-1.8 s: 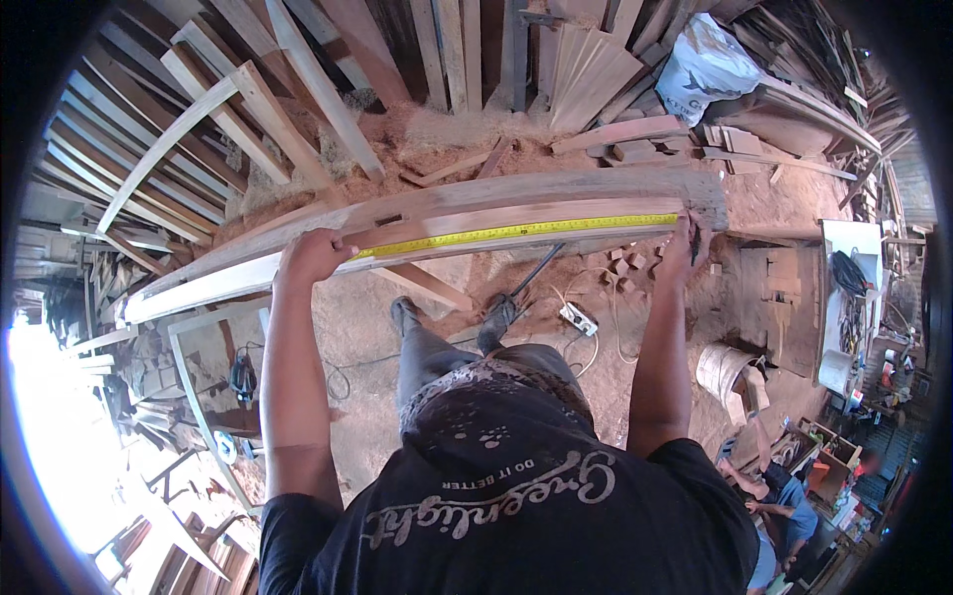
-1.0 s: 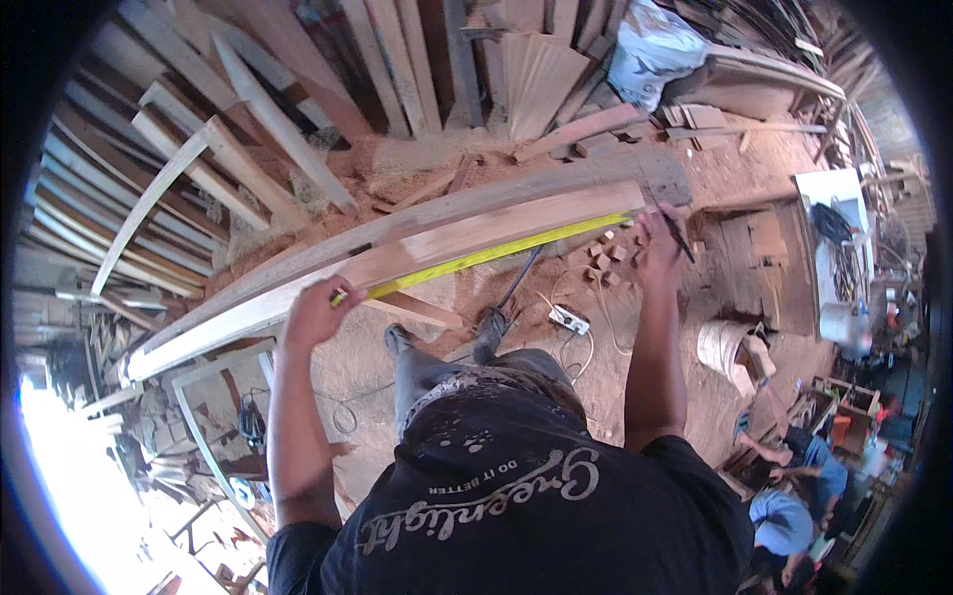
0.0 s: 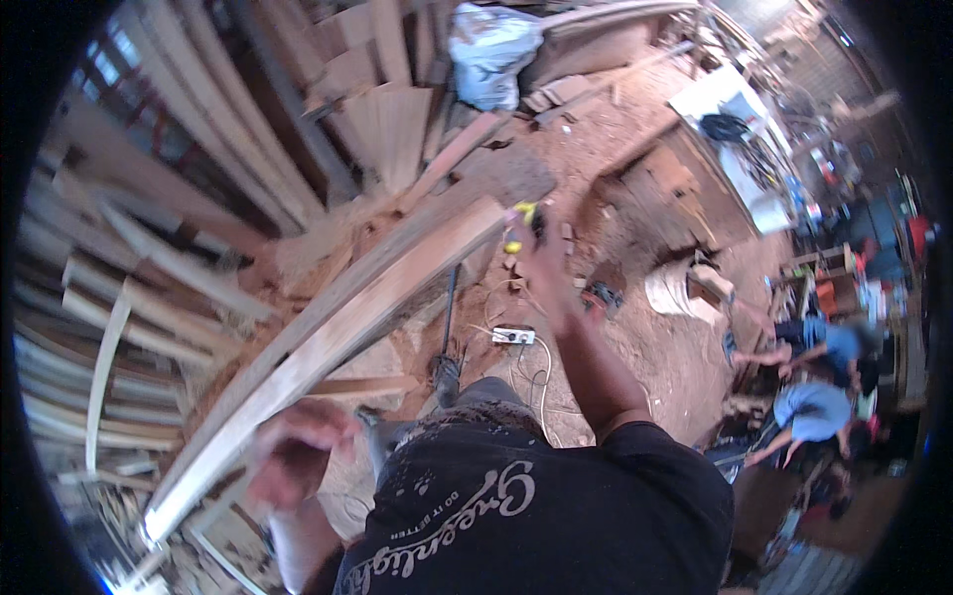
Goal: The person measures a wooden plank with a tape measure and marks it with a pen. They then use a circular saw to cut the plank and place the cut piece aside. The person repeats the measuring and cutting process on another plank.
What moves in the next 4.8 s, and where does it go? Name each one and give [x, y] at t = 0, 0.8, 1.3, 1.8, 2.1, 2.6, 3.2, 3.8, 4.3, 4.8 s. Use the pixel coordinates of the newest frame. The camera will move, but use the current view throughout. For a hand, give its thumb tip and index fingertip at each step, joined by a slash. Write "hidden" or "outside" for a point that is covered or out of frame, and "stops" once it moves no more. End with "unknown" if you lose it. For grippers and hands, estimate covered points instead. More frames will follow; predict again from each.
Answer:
yellow and black tape measure: [526, 228] [526, 170] [516, 165] [525, 178] stops
black pen: hidden hidden hidden [280, 417] [247, 450] [208, 474] [209, 472] [206, 486] [268, 527] hidden
metal try square with black handle: hidden hidden hidden hidden hidden [161, 526] [161, 526] [131, 516] [143, 475] [267, 477]
left hand: [245, 479]/[335, 445] outside [389, 482]/[394, 461] [371, 527]/[372, 525] [324, 546]/[329, 544] [244, 545]/[251, 545] [170, 542]/[175, 543] [153, 547]/[152, 541] [152, 495]/[144, 485] [277, 511]/[273, 505]
right hand: [516, 217]/[523, 207] [508, 172]/[536, 150] [505, 150]/[523, 135] [256, 422]/[259, 407] [234, 456]/[235, 446] [211, 484]/[197, 472] [219, 484]/[198, 461] [209, 496]/[196, 471] [254, 523]/[253, 511] [376, 536]/[379, 528]

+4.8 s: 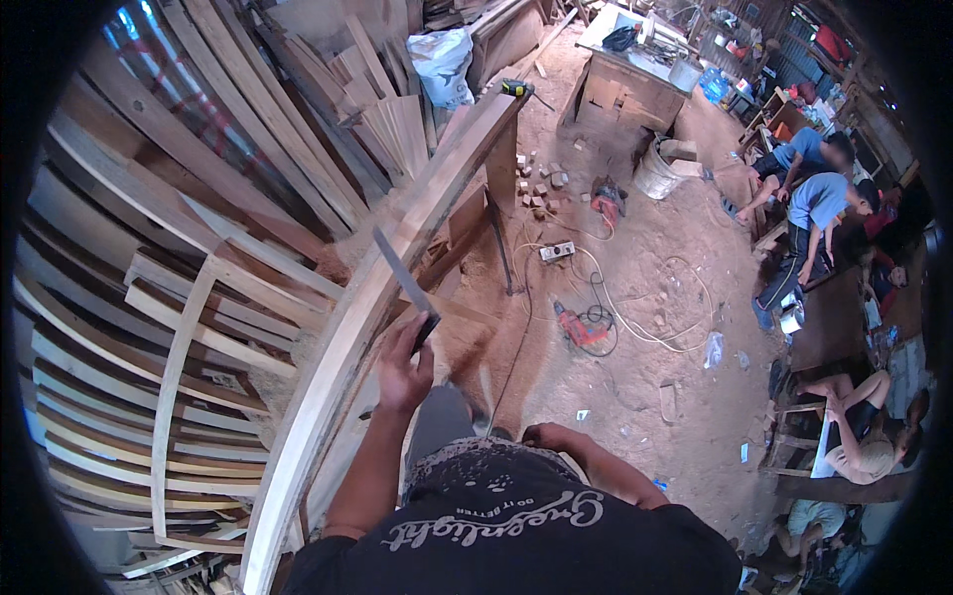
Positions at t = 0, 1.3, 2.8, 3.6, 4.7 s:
black pen: hidden [523, 189] [462, 174] hidden hidden
metal try square with black handle: [411, 290] [418, 195] [416, 194] [417, 198] [402, 223]
left hand: [424, 342]/[423, 313] [446, 231]/[446, 211] [444, 229]/[446, 211] [443, 232]/[443, 214] [418, 214]/[401, 208]
right hand: [524, 445]/[522, 440] [496, 190]/[492, 192] [447, 183]/[446, 183] [482, 233]/[478, 234] [492, 261]/[491, 259]

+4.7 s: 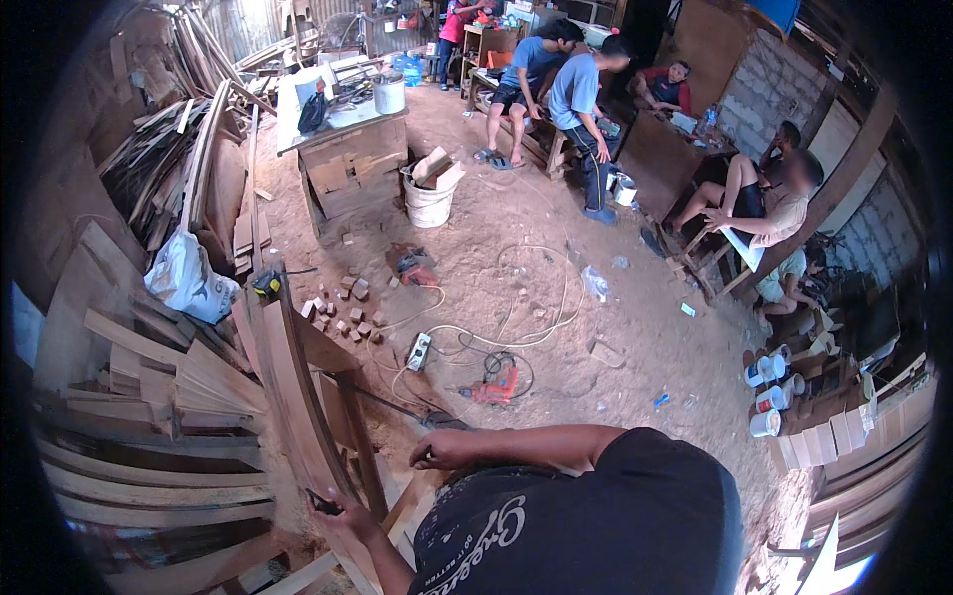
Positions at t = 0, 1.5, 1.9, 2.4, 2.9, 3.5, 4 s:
black pen: hidden [285, 288] [282, 285] [297, 378] [346, 401] [403, 415] [399, 412]
metal try square with black handle: [323, 501] [316, 495] [314, 487] [314, 461] [369, 443] [399, 454] [390, 455]
long pale wooden plank: [331, 491] [331, 491] [331, 491] [331, 491] [331, 491] [354, 542] [359, 556]
left hand: [328, 488]/[309, 493] [347, 489]/[332, 498] [345, 486]/[330, 494] [356, 468]/[336, 469] [393, 477]/[352, 480] [376, 523]/[348, 537] [368, 526]/[342, 536]
right hand: [419, 466]/[414, 462] [279, 310]/[277, 307] [277, 308]/[275, 307] [295, 393]/[285, 386] [342, 426]/[330, 418] [402, 436]/[391, 429] [398, 438]/[386, 429]

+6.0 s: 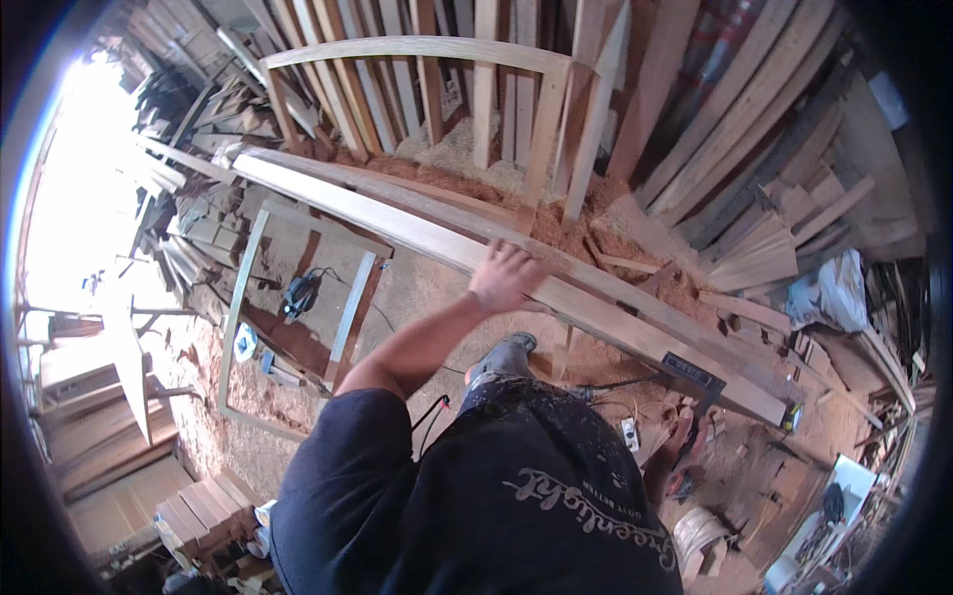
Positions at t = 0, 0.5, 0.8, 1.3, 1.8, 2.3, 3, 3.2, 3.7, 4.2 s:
black pen: [689, 439] [691, 443] [700, 442] [717, 440] [716, 404] [666, 446] [682, 445] [691, 437] [704, 385] [705, 379]
metal try square with black handle: [709, 391] [715, 395] [715, 388] [745, 381] [700, 340] [686, 326] [685, 328] [684, 327] [688, 323] [689, 321]
long pale wooden plank: [529, 283] [528, 282] [530, 294] [571, 302] [589, 313] stops
left hand: [548, 310]/[550, 267] [542, 307]/[539, 276] [528, 313]/[530, 289] [526, 298]/[527, 265] [673, 359]/[691, 326] [639, 361]/[664, 365] stops
right hand: [691, 412]/[694, 409] [695, 419]/[690, 413] [692, 419]/[696, 411] [729, 405]/[733, 406] [727, 368]/[744, 362] [669, 427]/[678, 422] [687, 418]/[683, 405] [695, 404]/[692, 391] [699, 365]/[699, 360] [696, 367]/[699, 361]

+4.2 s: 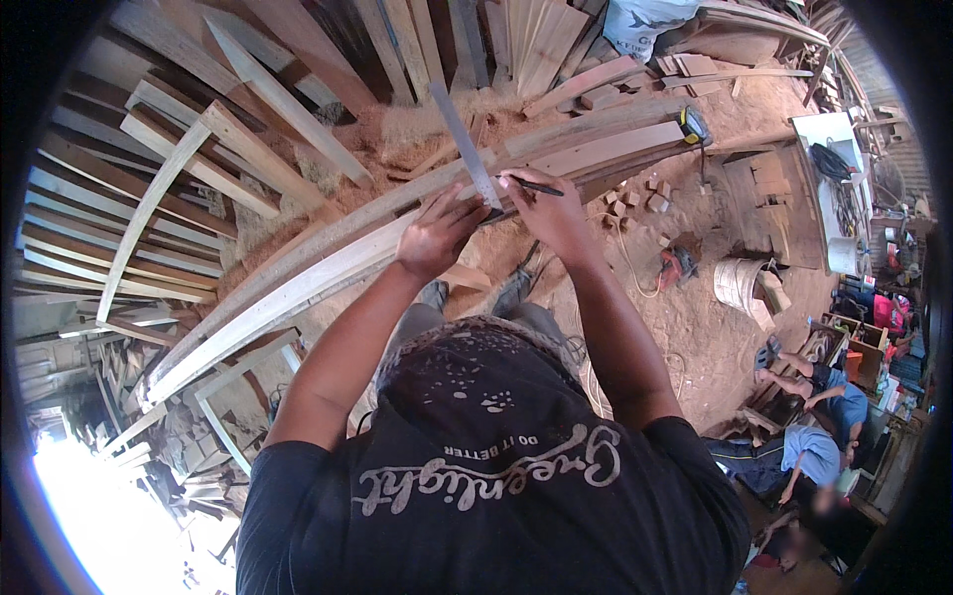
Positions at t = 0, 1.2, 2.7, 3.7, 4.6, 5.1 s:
black pen: [533, 186] [586, 247] hidden hidden hidden hidden
metal try square with black handle: [471, 158] [597, 197] [668, 190] [679, 113] [670, 114] [670, 114]
long pale wooden plank: [380, 245] [382, 242] [415, 209] [426, 225] [416, 235] [355, 267]
short wooden beam: [466, 277] [466, 277] [466, 277] [466, 277] [466, 277] [431, 270]
left hand: [471, 230]/[488, 210] [388, 262]/[352, 232] [378, 251]/[340, 233] [348, 277]/[312, 267] [336, 290]/[306, 274] [346, 283]/[310, 252]
right hand: [509, 187]/[510, 178] [562, 228]/[573, 213] [615, 222]/[632, 209] [671, 147]/[667, 128] [672, 158]/[670, 152] [408, 287]/[423, 253]

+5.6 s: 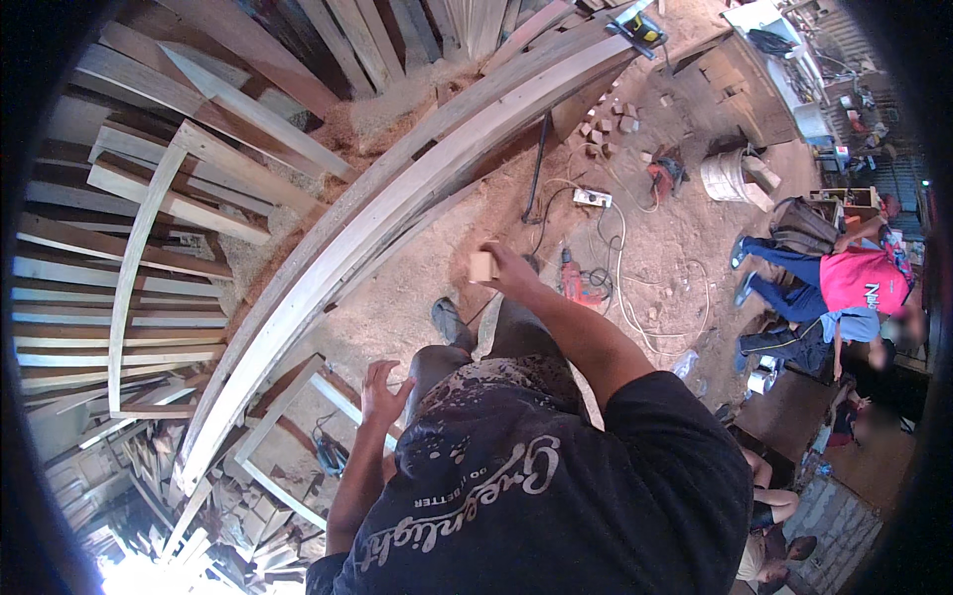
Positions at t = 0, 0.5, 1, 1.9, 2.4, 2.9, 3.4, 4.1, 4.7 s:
black pen: hidden hidden hidden [558, 193] [583, 157] [567, 149] [542, 185] hidden hidden
short wooden beam: [482, 271] [548, 238] [538, 243] [292, 255] [346, 230] [326, 248] [283, 255] [329, 170] [430, 171]
left hand: [415, 378]/[396, 361] [478, 306]/[455, 258] [479, 295]/[465, 263] [345, 264]/[315, 237] [230, 266]/[245, 234] [209, 291]/[224, 256] [210, 266]/[233, 242] [354, 185]/[349, 171] [481, 239]/[442, 201]
right hand: [474, 277]/[484, 242] [562, 239]/[573, 194] [618, 221]/[608, 179] [582, 194]/[558, 196] [569, 195]/[573, 156] [544, 174]/[514, 167] [511, 232]/[512, 244] [472, 174]/[459, 162] [380, 190]/[407, 129]

